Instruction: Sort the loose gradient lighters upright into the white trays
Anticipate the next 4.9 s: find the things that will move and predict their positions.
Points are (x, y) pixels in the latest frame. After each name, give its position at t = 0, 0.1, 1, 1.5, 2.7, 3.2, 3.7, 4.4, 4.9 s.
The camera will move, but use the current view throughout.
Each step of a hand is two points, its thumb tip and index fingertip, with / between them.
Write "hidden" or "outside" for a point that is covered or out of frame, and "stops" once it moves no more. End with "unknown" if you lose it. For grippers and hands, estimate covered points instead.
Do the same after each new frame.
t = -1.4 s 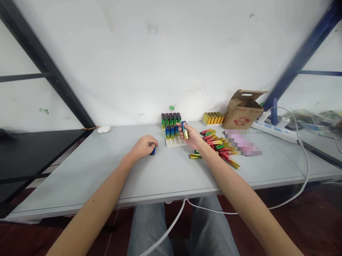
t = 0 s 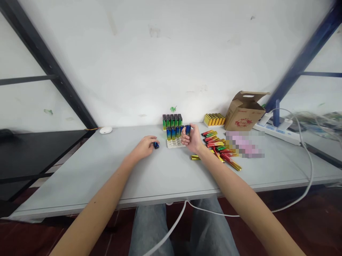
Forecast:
blue-gold gradient lighter: (188, 132) (185, 130) (178, 133) (177, 134) hidden (176, 131) stops
blue-gold gradient lighter: (156, 145) (156, 145) (157, 143) (157, 143) (186, 127) (191, 129) (189, 130) (190, 125) (183, 129)
left hand: (151, 146)/(160, 144) (152, 146)/(160, 144) (158, 145)/(159, 143) (159, 144)/(159, 142) (166, 142)/(168, 145) (163, 142)/(165, 149) stops
right hand: (188, 123)/(185, 132) (187, 123)/(181, 128) (179, 135)/(176, 129) (181, 133)/(177, 128) (182, 124)/(180, 124) (190, 122)/(191, 132) (189, 124)/(190, 133) (189, 120)/(187, 123) (183, 132)/(181, 129)

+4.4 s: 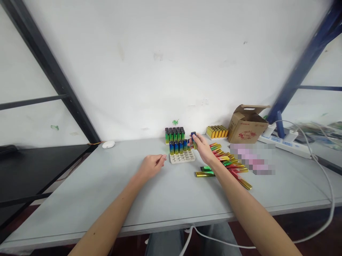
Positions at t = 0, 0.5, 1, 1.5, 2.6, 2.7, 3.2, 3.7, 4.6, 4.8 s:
blue-gold gradient lighter: (194, 140) (187, 144) (186, 147) (183, 146) stops
red-gold gradient lighter: hidden hidden hidden hidden (197, 150) (197, 149) (205, 140) (196, 148) (192, 150) (194, 147)
left hand: (165, 156)/(165, 165) (165, 157)/(166, 163) (165, 163)/(165, 157) (170, 165)/(174, 158) (167, 161)/(170, 158) stops
right hand: (192, 135)/(190, 137) (187, 146)/(185, 142) (188, 146)/(184, 141) (188, 162)/(189, 142) (202, 150)/(197, 148) (202, 151)/(197, 148) (201, 140)/(200, 138) (194, 140)/(196, 150) (195, 138)/(188, 147) (192, 140)/(189, 144)

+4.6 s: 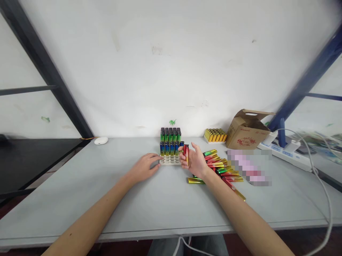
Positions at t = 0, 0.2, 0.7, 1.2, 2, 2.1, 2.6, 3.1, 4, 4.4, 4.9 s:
red-gold gradient lighter: (186, 154) (188, 151) (183, 151) stops
red-gold gradient lighter: hidden hidden hidden hidden hidden hidden hidden hidden (193, 153) (183, 154) (190, 154)
right hand: (190, 142)/(182, 150) (186, 143)/(184, 147) (183, 150)/(182, 148) (184, 151)/(185, 144) (183, 155)/(184, 140) (183, 155)/(183, 141) (200, 153)/(199, 153) (205, 152)/(201, 149) (195, 155)/(191, 153) (181, 157)/(179, 151) (190, 144)/(189, 157)

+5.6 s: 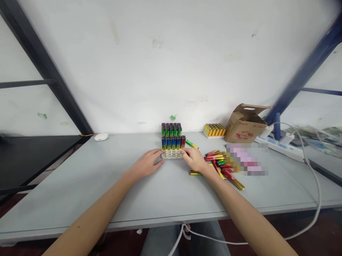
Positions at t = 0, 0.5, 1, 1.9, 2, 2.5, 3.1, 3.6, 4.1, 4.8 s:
red-gold gradient lighter: (196, 147) (201, 142) (200, 143) (171, 152) (169, 152) (162, 147) (163, 151) (163, 147) stops
left hand: (163, 161)/(166, 153) (163, 161)/(166, 153) (163, 159)/(166, 154) (166, 156)/(170, 153) (166, 156)/(169, 154) (161, 151)/(162, 149) (163, 151)/(164, 149) (161, 151)/(162, 152) (165, 153)/(160, 140) (166, 154)/(161, 140)
right hand: (181, 152)/(187, 159) (201, 135)/(202, 145) (201, 133)/(198, 139) (172, 156)/(174, 151) (174, 154)/(174, 149) (183, 146)/(181, 148) (180, 154)/(177, 155) (180, 153)/(177, 156) (193, 145)/(190, 145) (197, 148)/(194, 139)

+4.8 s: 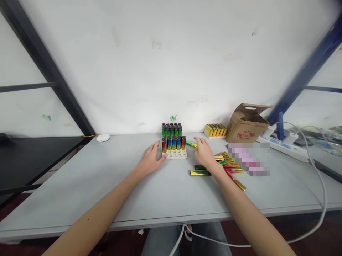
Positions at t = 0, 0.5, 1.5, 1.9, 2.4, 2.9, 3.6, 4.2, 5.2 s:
red-gold gradient lighter: hidden (195, 151) (191, 146) (190, 146) (197, 145) (200, 145) (186, 149) (172, 149) (170, 146)
left hand: (166, 154)/(161, 140) (165, 155)/(163, 145) (164, 155)/(163, 144) (165, 155)/(162, 144) (165, 155)/(162, 146) (165, 155)/(162, 146) stops
right hand: (198, 148)/(194, 139) (197, 152)/(196, 148) (193, 137)/(184, 142) (189, 138)/(188, 143) (197, 135)/(196, 146) (199, 137)/(199, 146) (184, 143)/(178, 145) (176, 148)/(173, 145) (175, 152)/(170, 140)

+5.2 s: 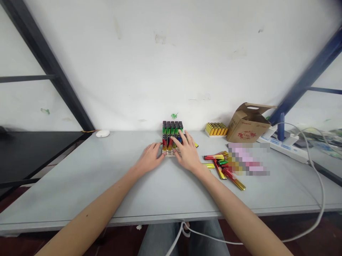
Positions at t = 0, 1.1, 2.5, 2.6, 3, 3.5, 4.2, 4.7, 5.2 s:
red-gold gradient lighter: hidden hidden (192, 151) (192, 149) (191, 139) (190, 146) (193, 146) (189, 147) (178, 145)
right hand: (175, 150)/(171, 137) (181, 151)/(193, 140) (191, 153)/(189, 150) (191, 151)/(189, 148) (187, 141)/(186, 137) (191, 135)/(186, 145) (191, 138)/(192, 146) (188, 139)/(186, 143) (182, 145)/(180, 141)

